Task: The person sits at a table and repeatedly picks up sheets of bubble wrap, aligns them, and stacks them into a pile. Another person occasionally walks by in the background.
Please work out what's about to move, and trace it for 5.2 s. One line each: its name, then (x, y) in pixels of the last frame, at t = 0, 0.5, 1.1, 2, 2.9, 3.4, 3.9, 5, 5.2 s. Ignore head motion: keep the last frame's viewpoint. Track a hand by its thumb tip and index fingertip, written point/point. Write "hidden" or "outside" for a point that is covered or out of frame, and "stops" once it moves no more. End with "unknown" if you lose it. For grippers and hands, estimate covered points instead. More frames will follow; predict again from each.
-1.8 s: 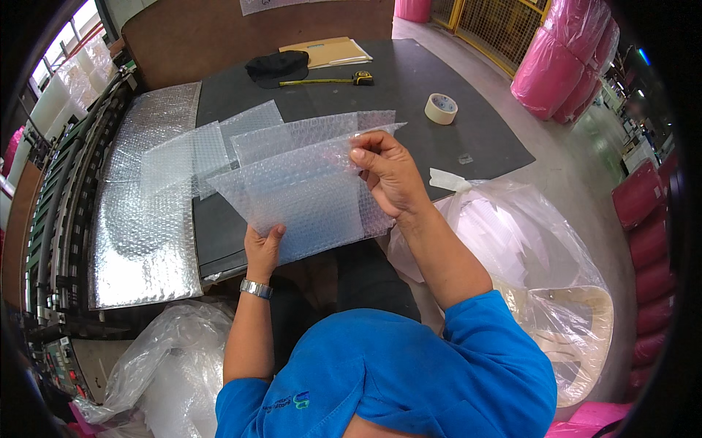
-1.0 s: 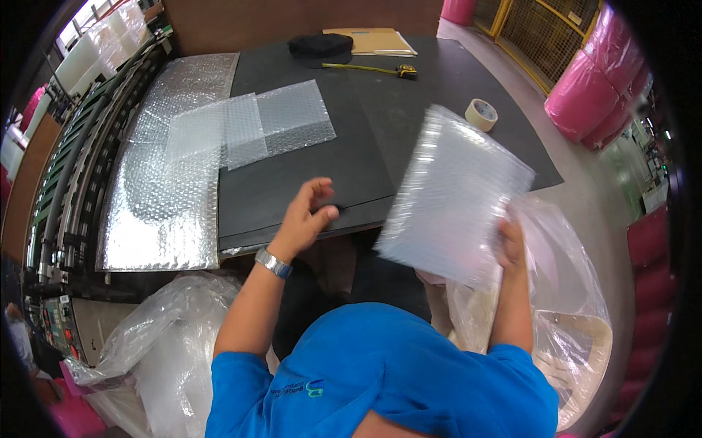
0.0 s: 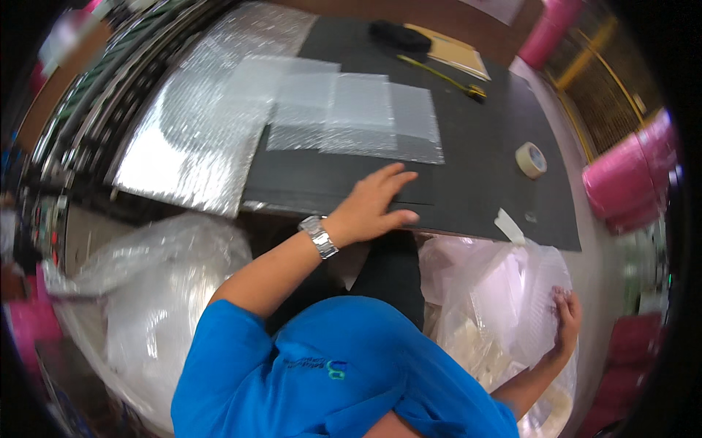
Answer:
stack of bubble wrap sheets: (540, 307) (365, 194) (213, 237) (139, 237) (170, 307) (170, 307) hidden hidden hidden
stack of bubble wrap sheets: (346, 109) (346, 109) (346, 109) (346, 109) (346, 109) (346, 109) (354, 103) (441, 111) (445, 125)
left hand: (411, 221)/(410, 171) (272, 247)/(258, 202) (192, 281)/(171, 269) (120, 301)/(118, 303) (170, 284)/(153, 282) (82, 300)/(74, 306) (273, 96)/(250, 83) (345, 144)/(275, 97) (364, 169)/(312, 87)
right hand: (556, 300)/(552, 300) (468, 220)/(433, 194) (296, 200)/(291, 176) (312, 208)/(299, 190) (414, 137)/(432, 125) (420, 140)/(432, 126) (419, 143)/(430, 120) (462, 171)/(477, 132) (463, 164)/(473, 102)

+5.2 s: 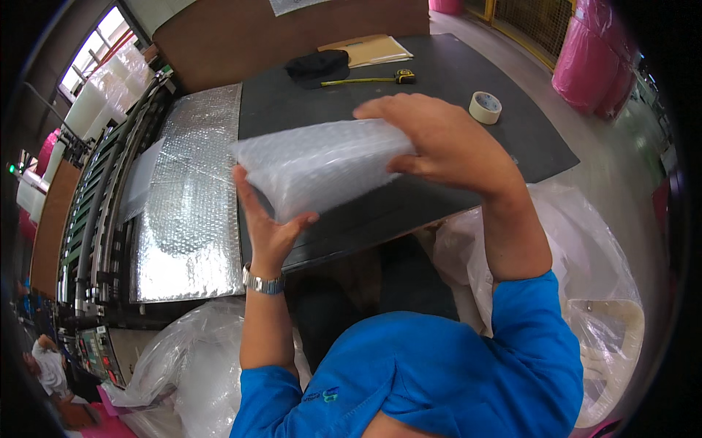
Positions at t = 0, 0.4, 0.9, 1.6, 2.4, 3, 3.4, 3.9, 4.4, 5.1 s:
stack of bubble wrap sheets: (320, 164) (336, 144) (329, 140) (330, 143) (327, 160) (324, 160) (317, 164) (397, 151) (533, 284) (536, 250)
left hand: (316, 214)/(243, 168) (316, 196)/(303, 178) (319, 198)/(306, 180) (317, 207)/(297, 189) (304, 218)/(291, 199) (300, 213)/(291, 196) (294, 214)/(290, 205) (265, 214)/(273, 197) (293, 214)/(291, 198) (447, 211)/(447, 180)
right hand: (390, 167)/(366, 108) (413, 138)/(446, 88) (389, 167)/(400, 147) (394, 164)/(395, 155) (401, 159)/(399, 154) (379, 173)/(390, 170) (374, 185)/(380, 171) (480, 216)/(483, 197) (542, 315)/(543, 314) (439, 318)/(458, 288)

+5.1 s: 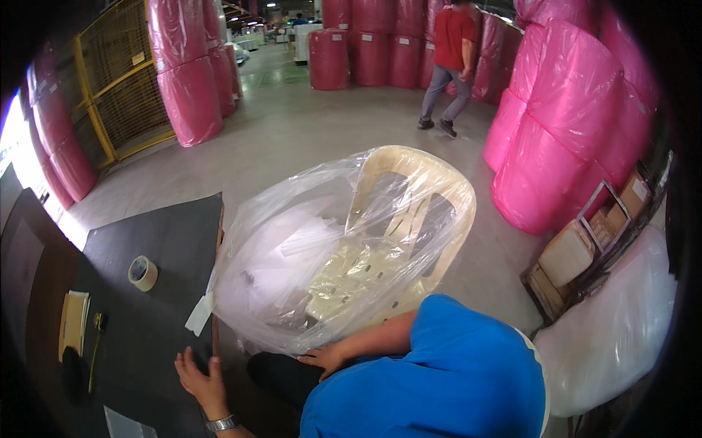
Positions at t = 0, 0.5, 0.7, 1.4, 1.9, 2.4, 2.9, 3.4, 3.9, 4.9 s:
stack of bubble wrap sheets: (129, 425) (129, 425) (129, 425) (129, 425) (129, 425) (129, 425) (129, 425) (129, 425) (129, 425) outside
left hand: (214, 367)/(187, 355) (216, 381)/(201, 358) (217, 383)/(201, 359) (221, 388)/(199, 366) (221, 394)/(194, 375) (225, 400)/(198, 376) (221, 388)/(200, 366) (223, 435)/(202, 428) outside outside
right hand: (323, 382)/(298, 358) (298, 332)/(303, 329) (299, 266)/(302, 254) (318, 380)/(304, 379) (310, 392)/(293, 396) (316, 400)/(299, 403) (311, 400)/(298, 401) (306, 397)/(291, 396) (142, 400)/(141, 391) (170, 416)/(150, 392)

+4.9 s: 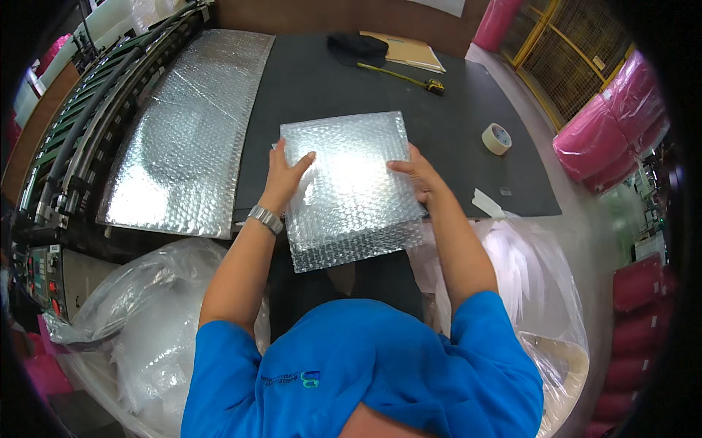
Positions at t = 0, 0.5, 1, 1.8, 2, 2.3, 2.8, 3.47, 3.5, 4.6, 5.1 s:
stack of bubble wrap sheets: (351, 186) (356, 136) (366, 130) (369, 133) (356, 132) (351, 131) (310, 118) (285, 124) (285, 124) (497, 296) (481, 280)
left hand: (301, 152)/(276, 140) (308, 154)/(274, 114) (316, 163)/(249, 126) (343, 183)/(322, 147) (332, 174)/(312, 146) (324, 167)/(305, 145) (286, 171)/(266, 158) (249, 160)/(269, 152) (248, 160)/(268, 153) (301, 323)/(298, 326) (291, 337)/(285, 338)
right hand: (390, 162)/(401, 141) (409, 168)/(429, 127) (420, 160)/(428, 128) (428, 156)/(419, 121) (418, 154)/(413, 122) (415, 168)/(423, 153) (412, 174)/(415, 165) unknown

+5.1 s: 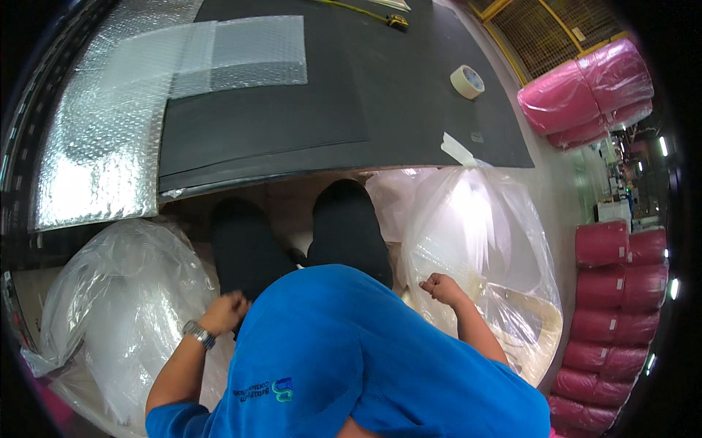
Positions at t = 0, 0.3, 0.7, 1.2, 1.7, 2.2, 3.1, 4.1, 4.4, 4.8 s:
stack of bubble wrap sheets: (219, 57) (219, 57) (219, 57) (219, 57) (219, 57) (219, 57) (210, 64) (305, 40) (303, 52) (287, 62)
left hand: (247, 311)/(241, 313) (242, 355)/(240, 354) (246, 254)/(244, 251) (235, 366)/(237, 365) (149, 107)/(142, 92) (140, 88)/(136, 81) (155, 112)/(151, 93) (257, 94)/(196, 53) (256, 94)/(227, 74) (262, 112)/(240, 95)
right hand: (421, 285)/(428, 288) (405, 285)/(404, 287) (385, 271)/(392, 270) (394, 178)/(381, 161) (329, 48)/(333, 52) (275, 39)/(285, 44) (246, 39)/(248, 40) (331, 23)/outside (403, 9)/outside (343, 104)/(363, 76)

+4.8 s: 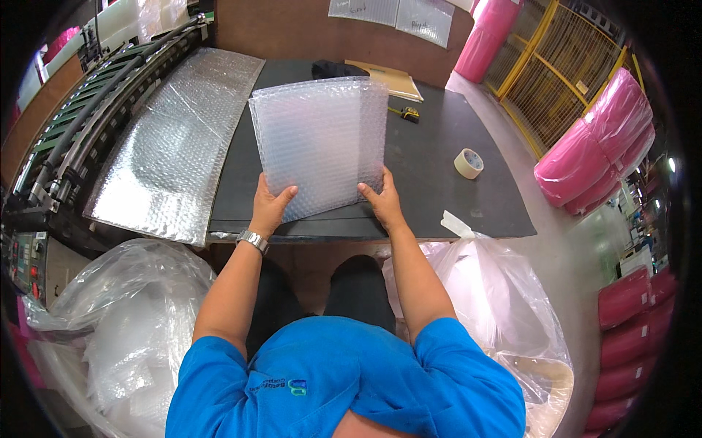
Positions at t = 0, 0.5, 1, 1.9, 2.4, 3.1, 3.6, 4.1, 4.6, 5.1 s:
stack of bubble wrap sheets: (320, 148) (332, 164) (332, 164) (332, 162) (330, 159) (318, 164) (318, 164) (315, 160) (314, 159) (343, 172)
left hand: (298, 186)/(282, 171) (299, 210)/(286, 191) (300, 210)/(289, 192) (298, 210)/(287, 192) (297, 209)/(286, 193) (297, 215)/(291, 202) (297, 216)/(292, 202) (295, 209)/(287, 191) (283, 188)/(303, 194) (325, 220)/(314, 201)
right hand: (360, 186)/(377, 163) (431, 113)/(432, 97) (399, 121)/(396, 119) (445, 76)/(437, 93) (417, 109)/(419, 99) (388, 134)/(387, 127) (388, 142)/(387, 129) (403, 133)/(404, 116) (426, 194)/(406, 181) (407, 216)/(399, 201)

